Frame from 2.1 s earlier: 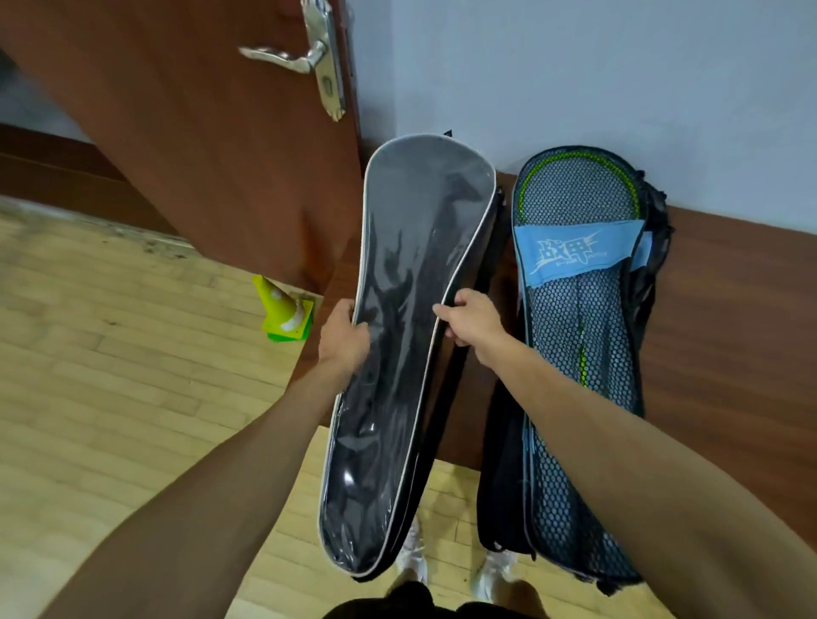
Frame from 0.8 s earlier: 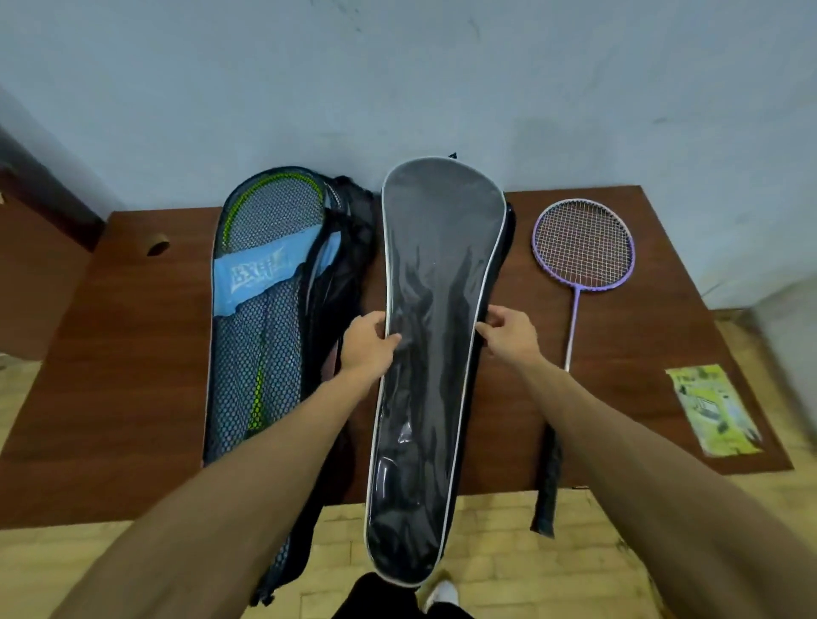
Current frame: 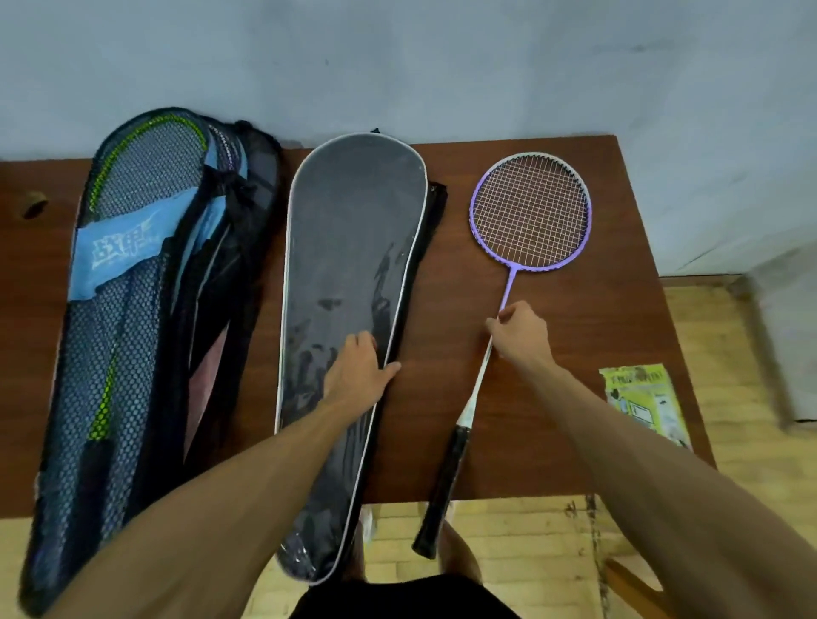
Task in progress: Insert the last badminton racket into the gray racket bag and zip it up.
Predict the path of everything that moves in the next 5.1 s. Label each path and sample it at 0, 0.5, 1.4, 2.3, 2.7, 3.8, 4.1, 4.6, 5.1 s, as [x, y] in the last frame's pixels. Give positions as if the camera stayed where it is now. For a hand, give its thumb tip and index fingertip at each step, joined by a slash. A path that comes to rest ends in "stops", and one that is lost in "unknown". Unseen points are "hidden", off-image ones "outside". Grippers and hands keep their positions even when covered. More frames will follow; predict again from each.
gray racket bag with clear front: [341, 345] [345, 347] [377, 375] [341, 347] [345, 358] [335, 364] [337, 373] [347, 334] [348, 315]
purple badminton racket: [495, 329] [486, 334] [491, 414] [382, 316] [383, 323] [341, 329] stops
left hand: [397, 358]/[372, 347] [378, 354]/[367, 345] [396, 344]/[388, 333] [387, 376]/[375, 349] [367, 456]/[356, 448] [348, 458]/[343, 459] [354, 408]/[360, 400] [390, 263]/[385, 251] [401, 264]/[396, 220]
right hand: [489, 319]/[501, 319] [490, 327]/[490, 319] [489, 412]/[484, 397] [421, 380]/[428, 383] [398, 455]/[418, 450] [389, 443]/[382, 441] [438, 390]/[432, 382] [448, 220]/[441, 218] [431, 193]/[429, 194]

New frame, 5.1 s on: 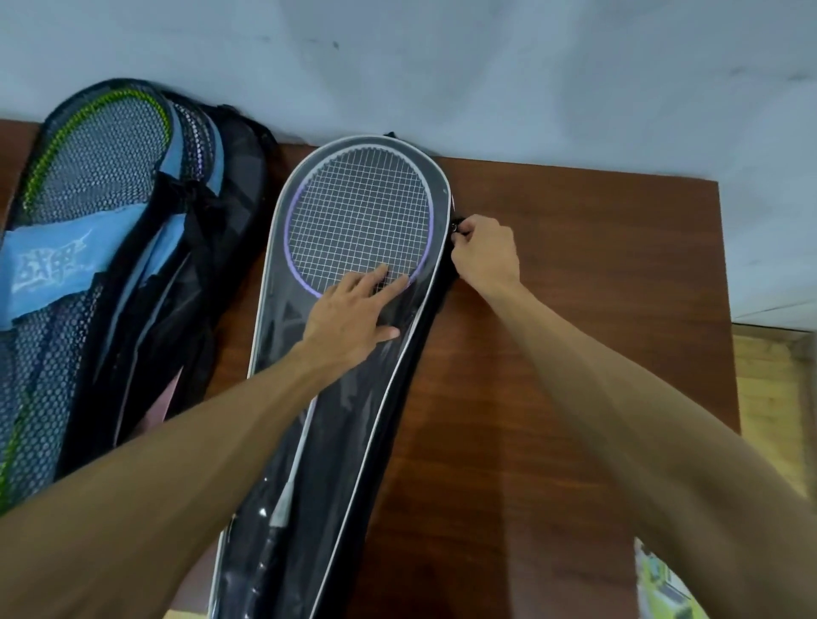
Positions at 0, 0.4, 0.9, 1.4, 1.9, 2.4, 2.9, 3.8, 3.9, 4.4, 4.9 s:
gray racket bag with clear front: [325, 383] [326, 389] [323, 403] [312, 422] [308, 439] [294, 462] [294, 485] [255, 550] [244, 560] [295, 479] [260, 494]
purple badminton racket: [313, 402] [313, 402] [313, 402] [313, 402] [313, 402] [313, 402] [313, 402] [313, 402] [313, 402] [317, 406] [292, 412]
left hand: [402, 325]/[405, 267] [400, 325]/[403, 268] [398, 322]/[401, 270] [352, 457]/[368, 401] [337, 470]/[357, 425] [300, 618]/[323, 549] [306, 600]/[324, 536] outside/[287, 616] outside [235, 558]/[237, 512] [208, 527]/[213, 489]
right hand: [456, 235]/[454, 232] [448, 290]/[454, 302] [417, 373]/[423, 388] [409, 405]/[413, 411] [358, 550]/[359, 554] [350, 562]/[354, 563] outside outside outside [340, 571]/[363, 537] [297, 500]/[303, 486]

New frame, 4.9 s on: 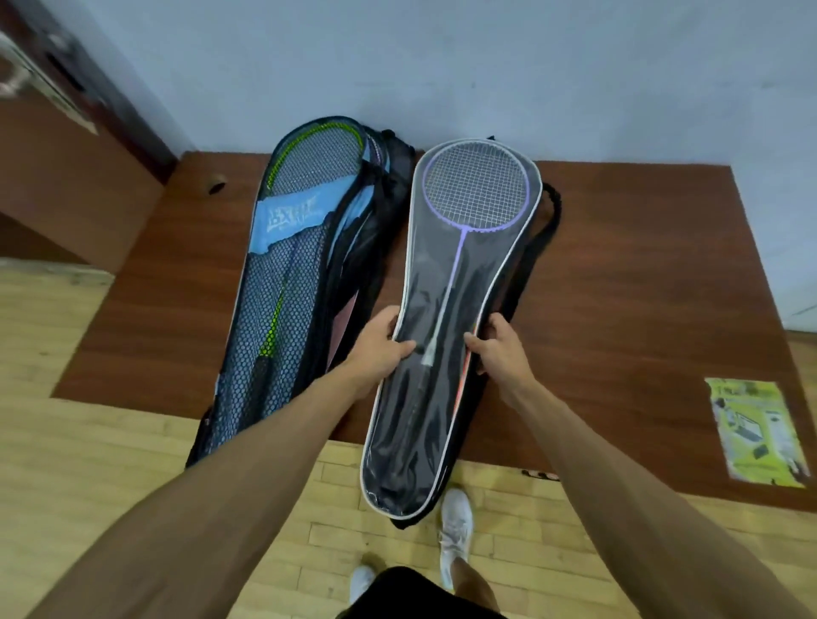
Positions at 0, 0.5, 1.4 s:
gray racket bag with clear front: [444, 325] [303, 297] [260, 314]
purple badminton racket: [446, 300] [332, 263] [297, 282]
left hand: [414, 343]/[418, 317] [273, 318]/[273, 296] [230, 332]/[224, 300]
right hand: [467, 334]/[468, 327] [333, 303]/[333, 301] [296, 322]/[326, 306]

